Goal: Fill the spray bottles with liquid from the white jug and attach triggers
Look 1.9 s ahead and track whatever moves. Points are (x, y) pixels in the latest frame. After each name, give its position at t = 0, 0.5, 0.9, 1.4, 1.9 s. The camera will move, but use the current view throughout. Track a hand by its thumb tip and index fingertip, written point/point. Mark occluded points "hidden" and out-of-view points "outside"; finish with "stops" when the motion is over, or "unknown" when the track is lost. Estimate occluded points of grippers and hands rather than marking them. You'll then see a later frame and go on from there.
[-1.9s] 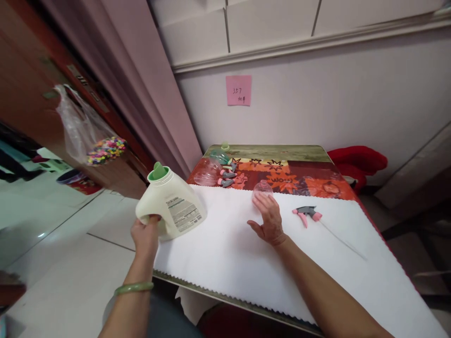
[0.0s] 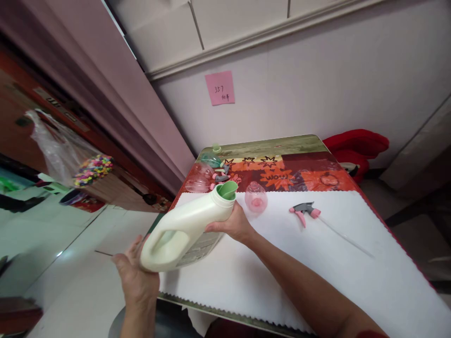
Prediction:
white jug with green spout: (189, 231) (190, 230) (191, 225) (187, 220) (189, 217)
left hand: (117, 252)/(142, 235) (160, 246)/(170, 227) (149, 242)/(158, 223) (142, 236)/(147, 216) (143, 228)/(151, 212)
right hand: (205, 231)/(213, 201) (213, 211)/(221, 194) (231, 194)/(230, 186) (236, 185)/(230, 184) (236, 185)/(235, 182)

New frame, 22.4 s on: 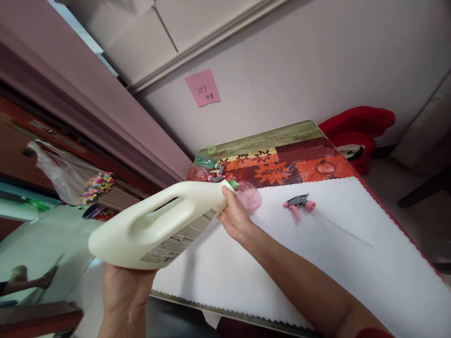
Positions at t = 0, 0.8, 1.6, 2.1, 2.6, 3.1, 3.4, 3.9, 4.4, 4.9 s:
white jug with green spout: (161, 224) (162, 225) (162, 224) (161, 224) (162, 224) (161, 224) (162, 224) (162, 224) (178, 220) (187, 219)
right hand: (224, 186)/(220, 184) (224, 187)/(220, 184) (224, 187)/(220, 184) (224, 187)/(220, 184) (224, 187)/(221, 183) (224, 186)/(220, 183) (224, 186)/(220, 184) (224, 187)/(221, 184) (203, 204)/(213, 181) (193, 223)/(203, 185)

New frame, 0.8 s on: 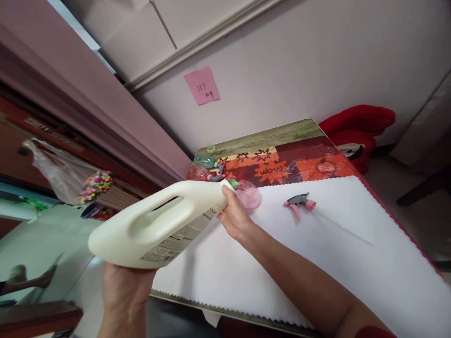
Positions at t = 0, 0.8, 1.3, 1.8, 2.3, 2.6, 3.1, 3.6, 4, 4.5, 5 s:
white jug with green spout: (161, 224) (161, 224) (160, 224) (161, 224) (160, 224) (161, 224) (162, 224) (177, 220) (186, 218) (172, 224) (172, 225)
right hand: (224, 186)/(220, 183) (224, 186)/(220, 183) (224, 186)/(220, 183) (224, 186)/(221, 183) (224, 186)/(220, 183) (224, 186)/(220, 183) (224, 186)/(221, 183) (203, 204)/(213, 180) (193, 223)/(203, 184) (209, 224)/(208, 214) (310, 210)/(315, 204)

